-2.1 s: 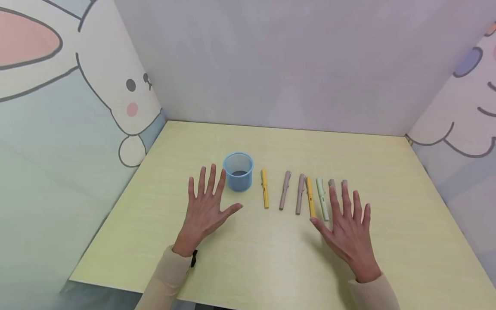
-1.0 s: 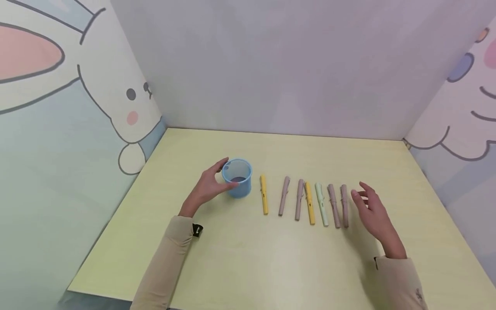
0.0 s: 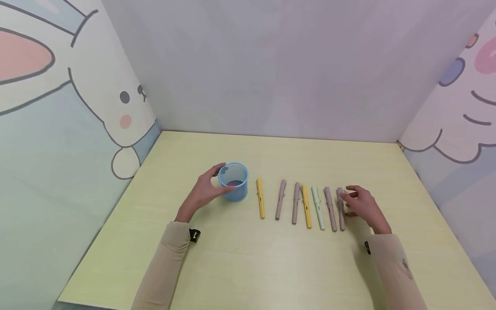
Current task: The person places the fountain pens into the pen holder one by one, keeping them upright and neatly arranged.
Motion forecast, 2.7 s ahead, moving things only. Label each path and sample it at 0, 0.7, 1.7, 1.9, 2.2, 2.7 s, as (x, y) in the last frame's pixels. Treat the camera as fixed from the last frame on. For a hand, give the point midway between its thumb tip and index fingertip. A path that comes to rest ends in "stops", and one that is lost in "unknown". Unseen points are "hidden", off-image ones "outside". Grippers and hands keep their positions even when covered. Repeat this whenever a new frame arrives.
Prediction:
mauve fountain pen: (341, 208) (341, 210) (344, 207) (345, 203) (344, 197) (340, 189)
right hand: (347, 192) (342, 195) (348, 190) (350, 185) (351, 180) (346, 172)

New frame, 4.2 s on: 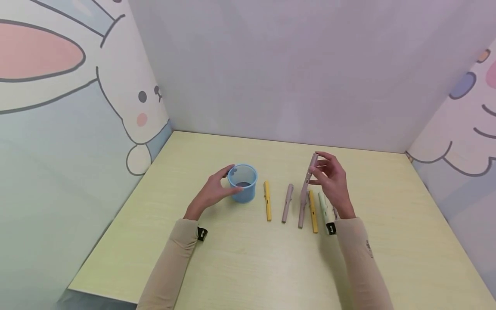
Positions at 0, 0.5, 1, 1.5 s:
mauve fountain pen: (309, 176) (294, 174) (284, 175) (275, 171)
right hand: (316, 161) (301, 158) (291, 159) (283, 155)

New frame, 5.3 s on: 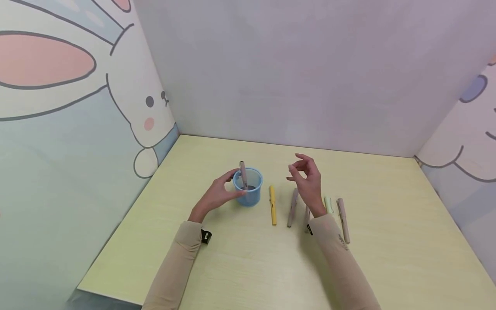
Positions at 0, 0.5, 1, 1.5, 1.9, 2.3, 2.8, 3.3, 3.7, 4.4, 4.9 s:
right hand: (294, 161) (315, 163) (330, 168) (341, 173) (348, 179) (352, 183) (353, 188) (351, 192) (349, 196) (346, 201) (344, 202)

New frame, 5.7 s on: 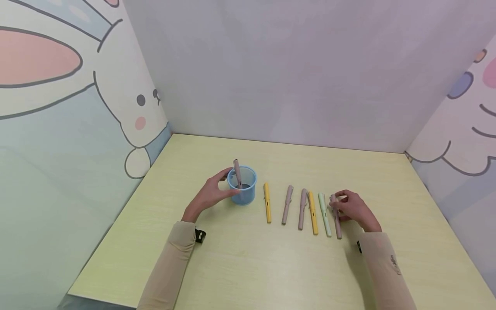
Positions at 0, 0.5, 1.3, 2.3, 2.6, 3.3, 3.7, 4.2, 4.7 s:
mauve fountain pen: (336, 216) (336, 216) (338, 215) (336, 198) (333, 195) (324, 190) (320, 186) (310, 182) (302, 176)
right hand: (336, 203) (336, 203) (340, 201) (342, 182) (341, 180) (332, 174) (327, 172) (317, 167) (308, 162)

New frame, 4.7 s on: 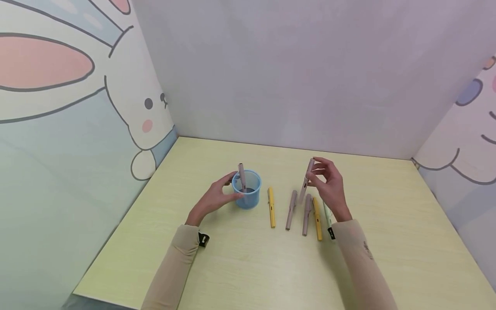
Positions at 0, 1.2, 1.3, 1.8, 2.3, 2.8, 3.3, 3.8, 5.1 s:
mauve fountain pen: (306, 181) (280, 173) (279, 173) (272, 170) (265, 171) (243, 181) stops
right hand: (313, 167) (288, 159) (287, 158) (280, 155) (273, 157) (271, 163) (286, 162) (304, 162) (332, 172)

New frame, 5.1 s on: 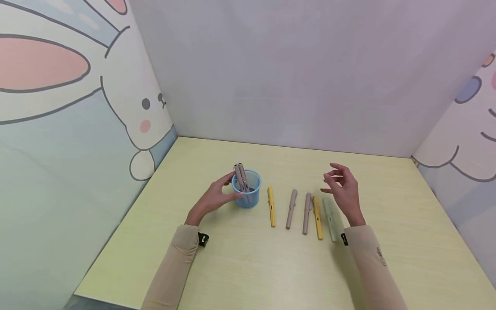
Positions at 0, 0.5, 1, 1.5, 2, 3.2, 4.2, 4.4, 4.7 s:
mint green fountain pen: (329, 220) (329, 220) (329, 220) (329, 220) (329, 220) (329, 218) (332, 213) (332, 211) (331, 205)
right hand: (330, 171) (336, 178) (338, 185) (336, 193) (333, 199) (329, 206) (334, 198) (335, 196) (337, 189)

